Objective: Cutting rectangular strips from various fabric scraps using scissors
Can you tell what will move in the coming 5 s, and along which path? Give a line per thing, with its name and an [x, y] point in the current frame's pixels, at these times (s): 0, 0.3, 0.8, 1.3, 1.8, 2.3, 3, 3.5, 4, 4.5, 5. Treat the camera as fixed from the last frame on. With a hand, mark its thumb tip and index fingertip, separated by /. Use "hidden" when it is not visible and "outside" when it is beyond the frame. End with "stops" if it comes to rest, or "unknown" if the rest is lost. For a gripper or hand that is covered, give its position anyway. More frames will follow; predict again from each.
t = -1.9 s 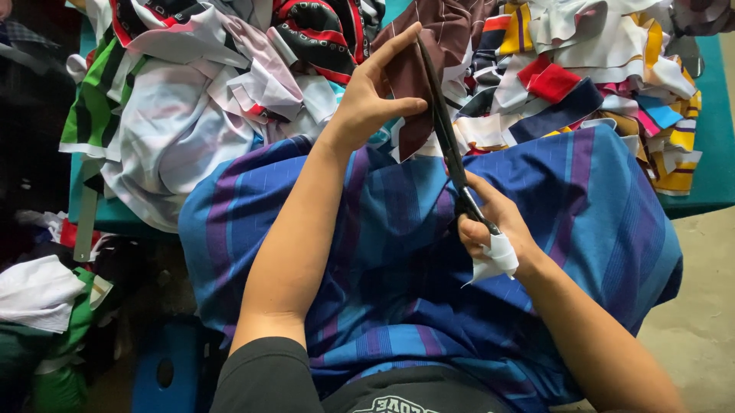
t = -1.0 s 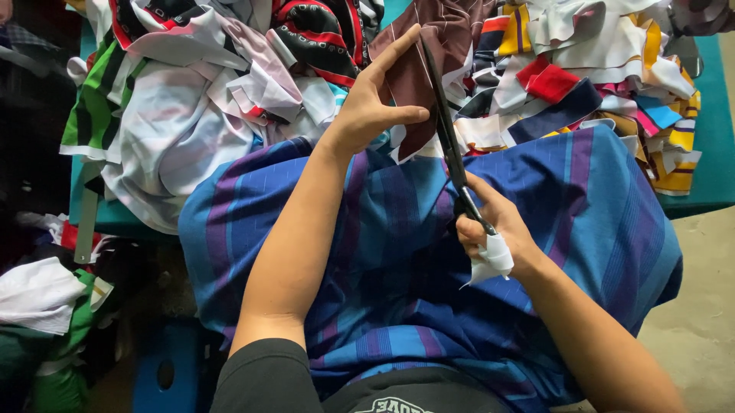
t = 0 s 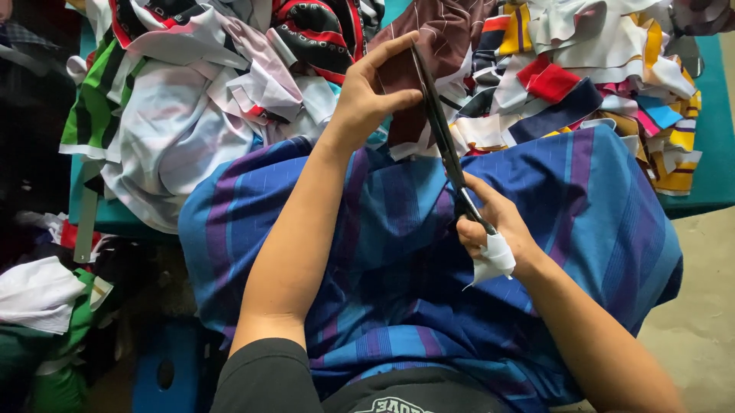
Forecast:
left hand: [422, 96]/[417, 38] [434, 112]/[419, 30] [437, 113]/[423, 28] [420, 86]/[415, 33] [433, 108]/[418, 31] [414, 73]/[414, 30] [436, 117]/[423, 31] [434, 107]/[423, 33] [429, 100]/[418, 28] [438, 109]/[420, 32] [422, 86]/[418, 34]

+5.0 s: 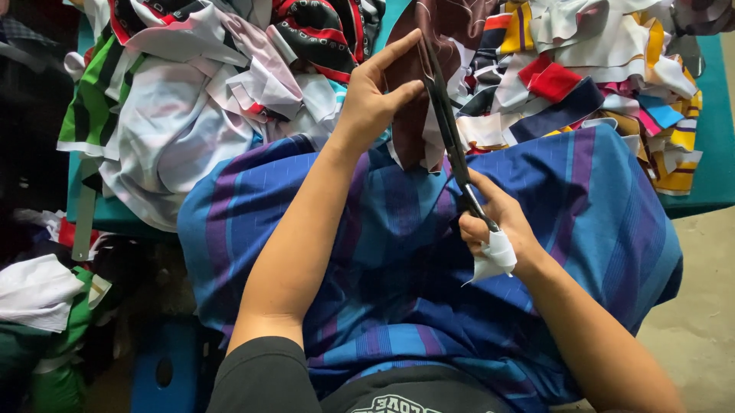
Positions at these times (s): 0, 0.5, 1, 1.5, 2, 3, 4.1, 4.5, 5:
large black-handled scissors: [458, 164] [459, 164] [458, 164] [461, 164] [461, 164] [466, 162] [456, 166] [476, 190] [494, 172]
left hand: [424, 86]/[420, 33] [440, 105]/[424, 30] [420, 73]/[419, 34] [440, 108]/[425, 31] [441, 113]/[427, 34] [447, 125]/[433, 38] [408, 73]/[414, 43] [375, 75]/[394, 45] [403, 119]/[426, 117]
right hand: [459, 221]/[455, 170] [459, 221]/[456, 171] [459, 223]/[454, 169] [458, 223]/[457, 172] [455, 222]/[455, 172] [460, 220]/[461, 168] [459, 221]/[452, 176] [496, 250]/[484, 192] [488, 234]/[506, 173]

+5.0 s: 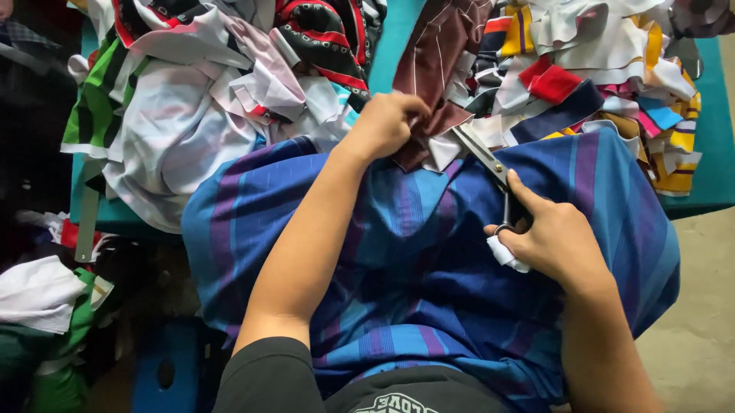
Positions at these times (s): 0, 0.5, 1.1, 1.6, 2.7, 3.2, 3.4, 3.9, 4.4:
large black-handled scissors: [498, 171] [481, 174] [507, 189] stops
maroon fabric with thin white lines: [431, 75] [427, 74] [429, 73] [428, 74] [428, 73] [433, 58] stops
navy fabric strip with pale backing: [559, 115] [559, 115] [559, 115] [559, 115] [553, 121] [441, 130] [455, 133] [445, 101] [454, 111]
left hand: [407, 119]/[429, 118] [400, 137]/[422, 138] [406, 137]/[422, 137] [431, 109]/[433, 113] [410, 145]/[402, 125] [418, 70]/[412, 54] [450, 121]/[440, 127] [445, 104]/[453, 100] [430, 111]/[434, 116]
right hand: [492, 233]/[510, 173] [490, 221]/[508, 205] [510, 205]/[521, 162] [500, 134]/[480, 136] [562, 114]/[574, 105] [446, 147]/[450, 139] [428, 182]/[433, 176] [450, 133]/[463, 85] [492, 128]/[491, 127]

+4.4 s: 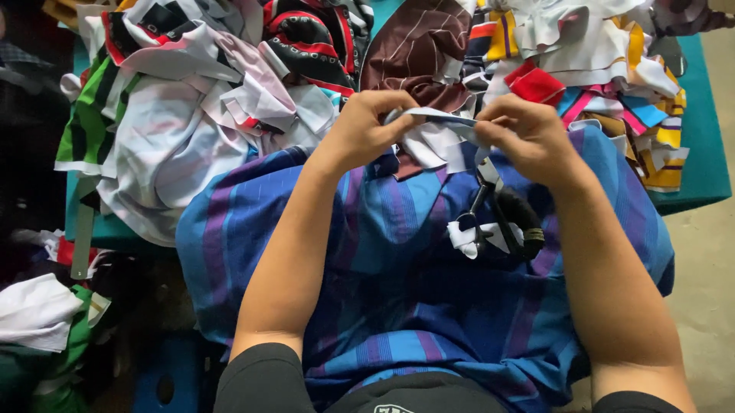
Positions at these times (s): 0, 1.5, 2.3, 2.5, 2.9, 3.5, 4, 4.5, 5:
navy fabric strip with pale backing: [439, 117] [421, 122] [420, 143] [419, 144] [426, 135] [406, 114] [417, 117] [442, 129] [433, 133]
left hand: [417, 118]/[421, 123] [412, 101]/[415, 101] [443, 122]/[443, 120] [433, 114]/[434, 112] [405, 101]/[409, 120] [388, 106]/[389, 87] [371, 84]/[355, 63] [436, 118]/[432, 131] [427, 106]/[414, 135]
right hand: [478, 132]/[477, 131] [425, 184]/[413, 171] [422, 155]/[425, 143] [430, 141]/[428, 137] [447, 131]/[441, 132] [427, 198]/[423, 184] [457, 137]/[456, 132] [453, 136]/[447, 101] [440, 155]/[435, 104]

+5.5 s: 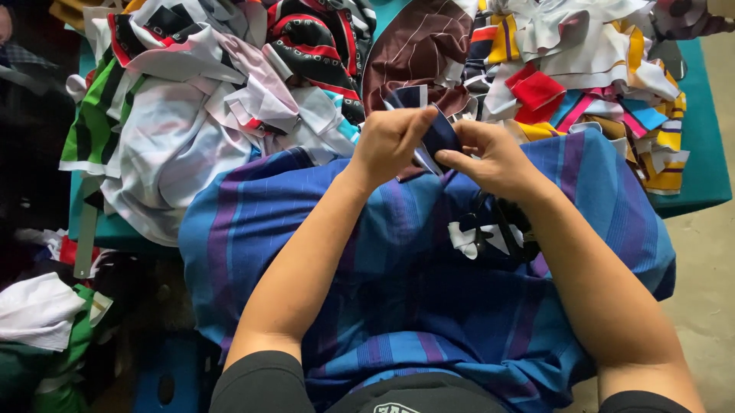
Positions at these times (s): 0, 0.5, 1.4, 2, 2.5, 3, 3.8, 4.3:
navy fabric strip with pale backing: [438, 133] [415, 118] [422, 128] [464, 149] [440, 142] [464, 148] [448, 129] [432, 100]
left hand: [430, 111]/[410, 142] [343, 65]/[351, 111] [394, 80]/[403, 118] [452, 152]/[452, 129] [394, 84]/[404, 79] [441, 141]/[450, 160] [432, 112]/[432, 124] [375, 73]/[368, 112]
right hand: [437, 157]/[437, 146] [453, 152]/[450, 138] [441, 162]/[451, 175] [454, 131]/[451, 151] [469, 155]/[458, 122] [461, 144]/[455, 111] [452, 159]/[446, 115] [473, 138]/[471, 125]

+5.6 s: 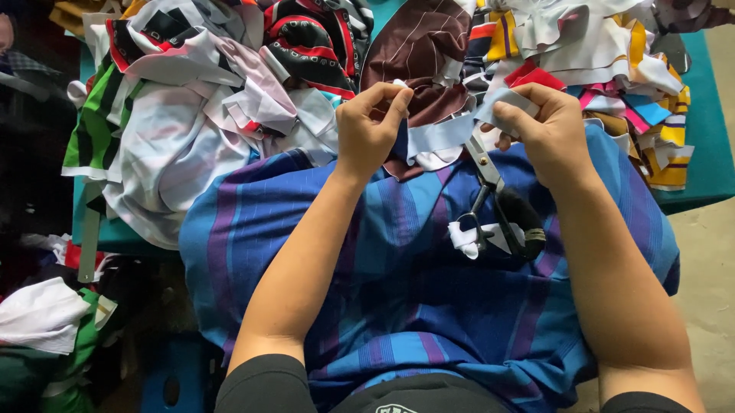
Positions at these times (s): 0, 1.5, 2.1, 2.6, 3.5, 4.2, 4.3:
navy fabric strip with pale backing: [441, 133] [429, 133] [414, 140] [448, 140] [452, 129] [455, 146] [453, 153]
left hand: [409, 90]/[413, 100] [384, 90]/[391, 80] [371, 75]/[374, 56] [440, 128]/[449, 120] [453, 138]/[466, 124] [456, 135]/[457, 97] [458, 146]/[465, 112]
right hand: [494, 104]/[492, 99] [477, 152]/[479, 142] [470, 129]/[467, 122] [451, 134]/[447, 129] [470, 120]/[457, 119] [453, 149]/[447, 128] [452, 155]/[448, 127]

